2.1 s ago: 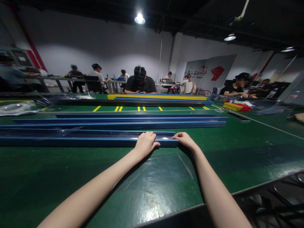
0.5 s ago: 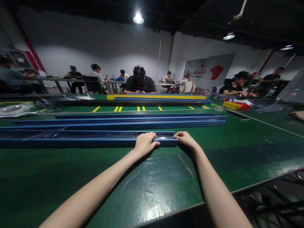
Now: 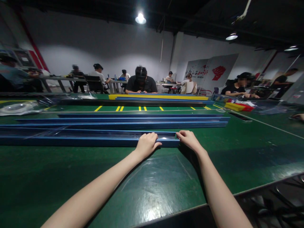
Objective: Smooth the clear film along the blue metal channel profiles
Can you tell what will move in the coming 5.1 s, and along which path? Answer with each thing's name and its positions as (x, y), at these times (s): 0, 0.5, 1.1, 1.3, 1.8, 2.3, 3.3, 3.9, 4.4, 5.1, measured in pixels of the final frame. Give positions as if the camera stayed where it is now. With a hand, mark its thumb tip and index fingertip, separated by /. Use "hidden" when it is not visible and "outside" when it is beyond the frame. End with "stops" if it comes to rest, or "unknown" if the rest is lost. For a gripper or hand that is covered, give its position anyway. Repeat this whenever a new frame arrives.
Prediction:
blue metal channel lined with clear film: (90, 139) (86, 140) (84, 139) (84, 140) (83, 140) (87, 139) (93, 138) stops
right hand: (176, 133)/(178, 139) (167, 143)/(169, 142) (167, 142)/(170, 140) (166, 143)/(171, 141) (164, 143)/(166, 142) (171, 142)/(173, 141) (171, 141)/(174, 140) (174, 141)/(178, 141) stops

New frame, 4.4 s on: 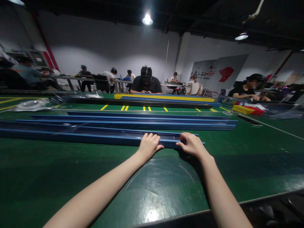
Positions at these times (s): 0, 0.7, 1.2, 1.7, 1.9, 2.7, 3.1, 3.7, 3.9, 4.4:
right hand: (178, 142)/(181, 143) (177, 143)/(181, 143) (177, 142)/(182, 143) (177, 143)/(181, 143) (177, 143)/(182, 143) (171, 142)/(175, 142) (170, 142)/(173, 142) (170, 142)/(173, 142) (171, 142)/(174, 142) (181, 141)/(185, 142)

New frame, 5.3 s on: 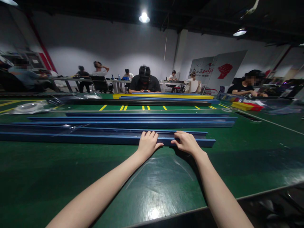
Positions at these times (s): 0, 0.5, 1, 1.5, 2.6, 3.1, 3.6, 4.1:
right hand: (173, 141)/(176, 142) (180, 140)/(185, 142) (171, 142)/(175, 143) (171, 142)/(172, 139) (171, 142)/(172, 138) (172, 142)/(173, 139) (172, 141)/(175, 141) (169, 141)/(172, 139)

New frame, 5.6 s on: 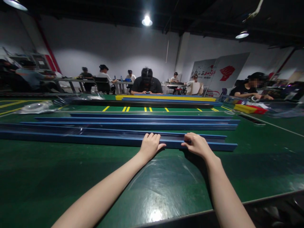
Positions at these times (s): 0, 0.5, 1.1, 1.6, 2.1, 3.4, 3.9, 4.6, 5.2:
blue metal channel lined with clear film: (119, 139) (120, 138) (122, 139) (125, 139) (126, 138) (128, 138) stops
right hand: (183, 143)/(186, 144) (173, 143)/(177, 143) (176, 142)/(180, 143) (181, 142)/(185, 143) (174, 142)/(179, 143) (181, 140)/(186, 144) (180, 141)/(185, 143) (177, 143)/(178, 141) (176, 143)/(176, 139)

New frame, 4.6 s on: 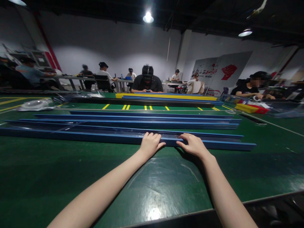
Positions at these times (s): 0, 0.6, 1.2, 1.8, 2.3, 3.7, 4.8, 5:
blue metal channel lined with clear film: (128, 137) (128, 137) (128, 137) (128, 137) (129, 137) (132, 137) (137, 137) (140, 138)
right hand: (177, 142)/(178, 140) (177, 142)/(176, 138) (178, 142)/(178, 139) (177, 141)/(181, 141) (173, 141)/(176, 140) (181, 140)/(185, 142) stops

